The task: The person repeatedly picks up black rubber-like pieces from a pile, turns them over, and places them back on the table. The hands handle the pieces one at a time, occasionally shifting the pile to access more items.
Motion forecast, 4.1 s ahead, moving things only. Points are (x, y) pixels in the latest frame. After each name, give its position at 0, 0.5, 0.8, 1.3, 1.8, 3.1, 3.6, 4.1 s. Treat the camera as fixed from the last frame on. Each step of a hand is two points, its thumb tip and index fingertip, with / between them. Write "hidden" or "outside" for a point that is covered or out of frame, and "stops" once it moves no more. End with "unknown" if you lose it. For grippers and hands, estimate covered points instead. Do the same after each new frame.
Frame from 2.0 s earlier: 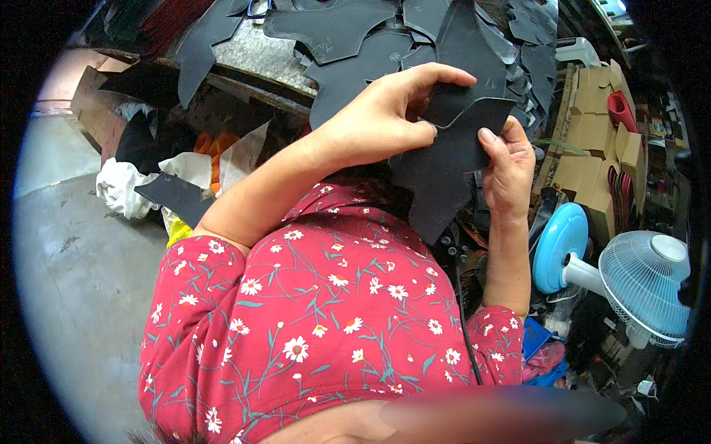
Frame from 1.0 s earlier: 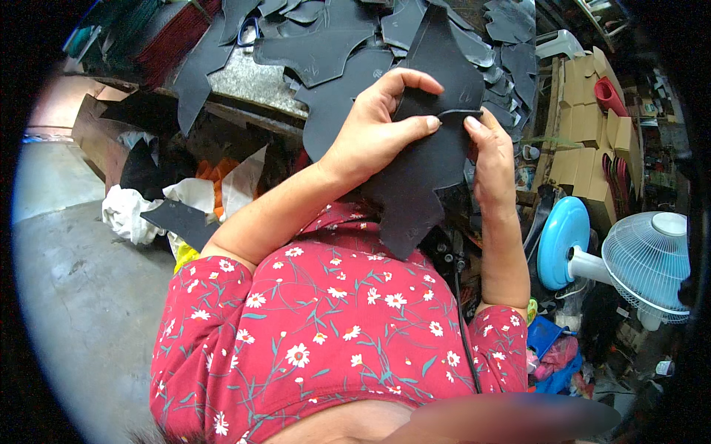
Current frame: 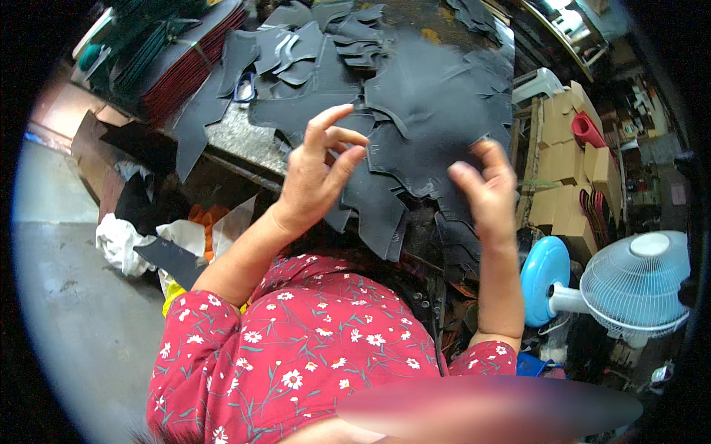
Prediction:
black notched rubber piece: (447, 155) (484, 55) (472, 26) hidden hidden hidden hidden hidden
black pointed rubber piece: (428, 83) (467, 23) (454, 6) hidden hidden hidden hidden hidden
black notched rubber piece: (375, 209) (375, 209) (375, 209) (375, 209) (375, 209) (387, 196) (390, 201) (399, 224)
left hand: (357, 149)/(344, 106) (316, 156)/(306, 133) (302, 154)/(286, 128) (300, 156)/(293, 133) (334, 216)/(338, 199) (362, 217)/(363, 192) (362, 215)/(356, 197) (347, 255)/(350, 221)
right hand: (452, 169)/(462, 141) (482, 53)/(487, 45) (469, 58)/(487, 51) (462, 181)/(462, 152) (427, 205)/(431, 181) (493, 195)/(500, 192) (452, 221)/(450, 209) (416, 252)/(424, 207)

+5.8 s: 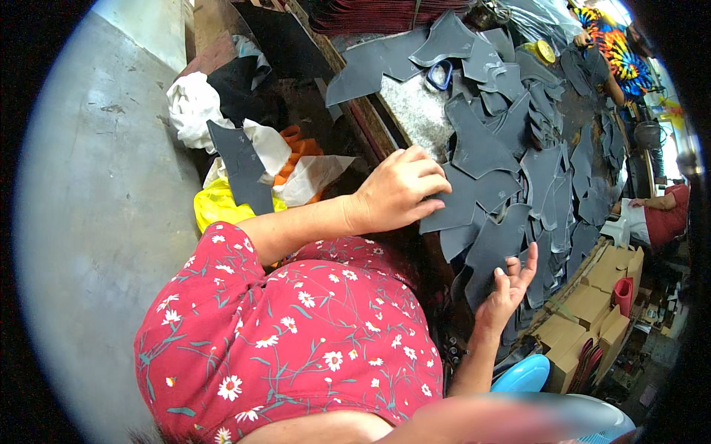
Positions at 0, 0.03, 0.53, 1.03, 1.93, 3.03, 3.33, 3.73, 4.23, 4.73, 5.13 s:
black notched rubber piece: (494, 250) (497, 252) (540, 272) (532, 257) (542, 280) (517, 271) (514, 270) (516, 270) (515, 275) (525, 255) (525, 255)
black curved three-cornered rubber piece: (478, 144) (478, 144) (478, 144) (478, 144) (478, 144) (482, 149) (478, 139) (486, 132) (476, 150) (469, 146) (460, 126)
left hand: (437, 206)/(443, 189) (437, 204)/(442, 188) (426, 152)/(428, 137) (356, 76)/(356, 44) (382, 84)/(386, 67) (461, 150)/(479, 118) (460, 140)/(476, 110) (466, 135)/(460, 120) (459, 146)/(471, 98) (456, 144)/(469, 119) (447, 119)/(453, 102)
right hand: (494, 273)/(530, 245) (497, 274)/(534, 246) (534, 290)/(569, 276) (530, 279)/(567, 262) (538, 295)/(572, 285) (497, 296)/(523, 265) (492, 289)/(518, 263) (498, 287)/(522, 263) (507, 286)/(529, 262) (532, 303)/(543, 289) (507, 273)/(521, 256)

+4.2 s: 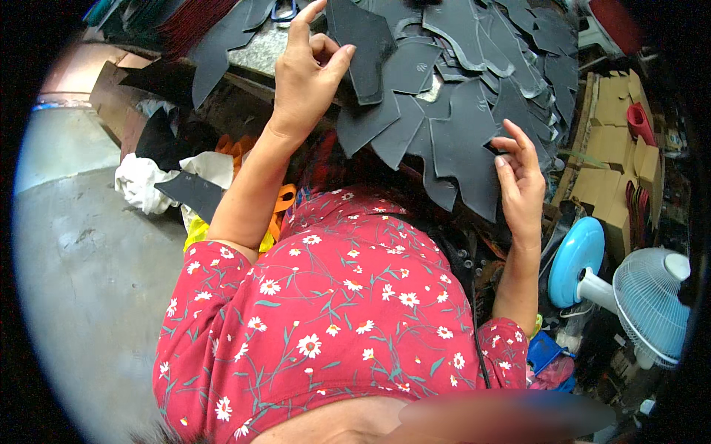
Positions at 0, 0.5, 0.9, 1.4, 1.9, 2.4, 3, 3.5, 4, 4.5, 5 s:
black notched rubber piece: (467, 147) (460, 115) stops
black curved three-cornered rubber piece: (361, 44) (357, 45) (330, 34) (325, 28) (319, 29) (317, 32) (301, 27) (296, 31) stops
large black notched rubber piece: (383, 102) (383, 102) (383, 102) (383, 102) (386, 80) (403, 89) (402, 104) stops
stack of black pointed rubber pieces: (458, 28) (458, 28) (458, 28) (458, 28) (458, 28) (458, 28) (458, 28) (465, 14) (471, 2) (478, 6) (478, 6)
left hand: (344, 52)/(318, 4) (342, 52)/(334, 23) (315, 38)/(308, 20) (317, 42)/(315, 29) (316, 41)/(313, 30) (322, 45)/(305, 29) (354, 76)/(356, 59) (358, 76)/(357, 57) (360, 75)/(358, 56) (364, 76)/(381, 54) (366, 73)/(381, 56)
right hand: (499, 162)/(508, 124) (539, 167)/(542, 147) (486, 147)/(489, 121) (385, 155)/(365, 119) (380, 144)/(367, 126) (424, 154)/(418, 140) (416, 163)/(411, 149) (484, 53)/(486, 29) (479, 60)/(491, 22) (440, 71)/(441, 38) (472, 95)/(467, 67)

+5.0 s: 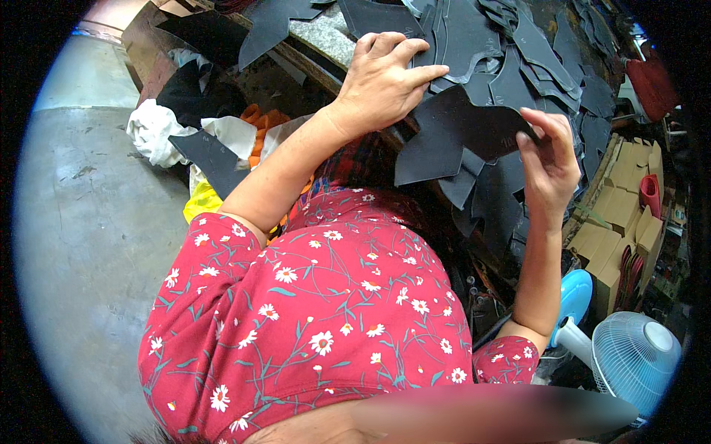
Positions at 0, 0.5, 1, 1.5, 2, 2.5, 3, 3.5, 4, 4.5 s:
large black notched rubber piece: (458, 131) (551, 168) (560, 227) (518, 164) (502, 132) (522, 141) (528, 169) (503, 171) (498, 169) (496, 168)
black pointed rubber piece: (467, 39) (467, 39) (467, 39) (467, 39) (465, 29) (451, 1) (480, 38) (508, 69) stops
left hand: (423, 84)/(442, 72) (433, 91)/(454, 74) (463, 163)/(475, 155) (506, 175)/(509, 155) (462, 81)/(467, 57) (444, 27)/(456, 13) (464, 71)/(477, 61) (479, 90)/(499, 85) unknown
right hand: (519, 136)/(525, 110) (610, 204)/(642, 185) (622, 255)/(655, 257) (555, 190)/(562, 130) (511, 123)/(511, 107) (529, 135)/(532, 114) (547, 159)/(554, 138) (522, 153)/(530, 134) (517, 147)/(525, 128) (515, 147)/(524, 128)

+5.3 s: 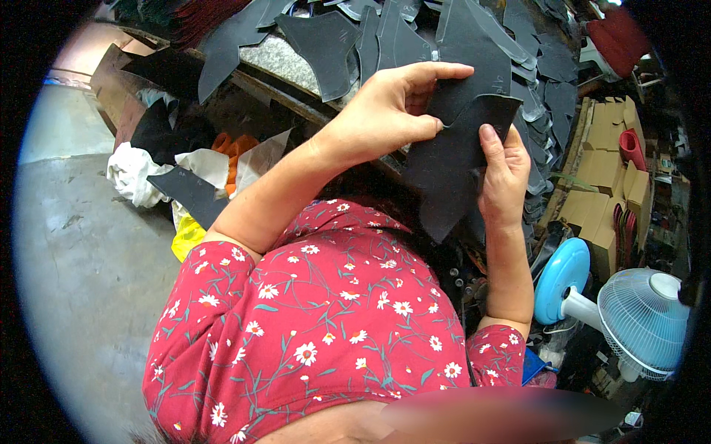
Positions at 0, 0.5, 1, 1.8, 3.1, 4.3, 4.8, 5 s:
large black notched rubber piece: (453, 164) (444, 170) (440, 179) (456, 179) (566, 44) hidden hidden hidden
black pointed rubber piece: (472, 58) (470, 58) (475, 64) (484, 81) (553, 6) hidden hidden hidden
left hand: (449, 132)/(468, 76) (461, 125)/(473, 87) (464, 132)/(475, 91) (449, 166)/(479, 139) (357, 61)/(349, 32) (392, 76)/(383, 30) stops
right hand: (487, 126)/(477, 110) (496, 124)/(491, 139) (498, 124)/(491, 146) (504, 109)/(504, 126) (570, 29)/(571, 17) (406, 6)/outside (416, 5)/outside (412, 7)/outside

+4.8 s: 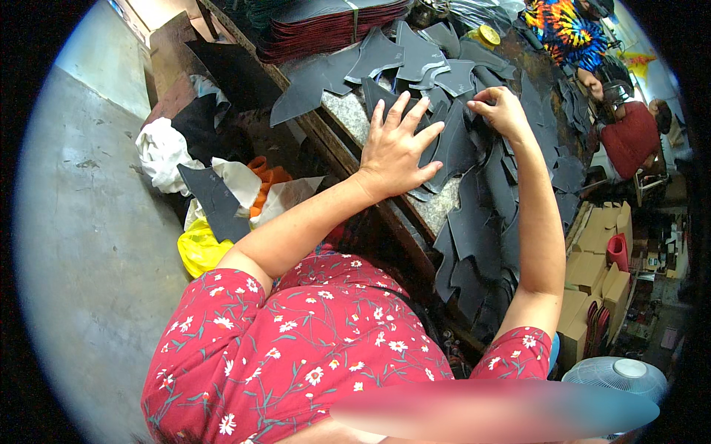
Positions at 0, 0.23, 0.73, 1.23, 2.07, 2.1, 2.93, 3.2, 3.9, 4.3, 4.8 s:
small black flared rubber piece: hidden (475, 88) (475, 91) (524, 142) (459, 170) (459, 171) (448, 168) (453, 172) (458, 173) (461, 173) (461, 159)
small black rubber piece: hidden hidden hidden hidden (599, 195) (599, 195) (599, 195) (599, 195) (599, 195) (596, 212) (594, 267)
left hand: (436, 164)/(442, 125) (436, 163)/(442, 124) (436, 163)/(441, 124) (450, 153)/(441, 103) (434, 186)/(447, 170) (434, 187)/(447, 171) (433, 188)/(443, 170) (433, 190)/(447, 171) (434, 191)/(451, 173) (435, 190)/(451, 171) (442, 184)/(447, 168)
right hand: (467, 105)/(477, 99) (464, 106)/(472, 98) (482, 95)/(492, 96) (541, 147)/(544, 144) (566, 176)/(578, 196) (565, 177)/(577, 195) (598, 187)/(596, 187) (583, 192)/(586, 187) (551, 212)/(559, 183) (572, 205)/(587, 180) (568, 262)/(576, 243)

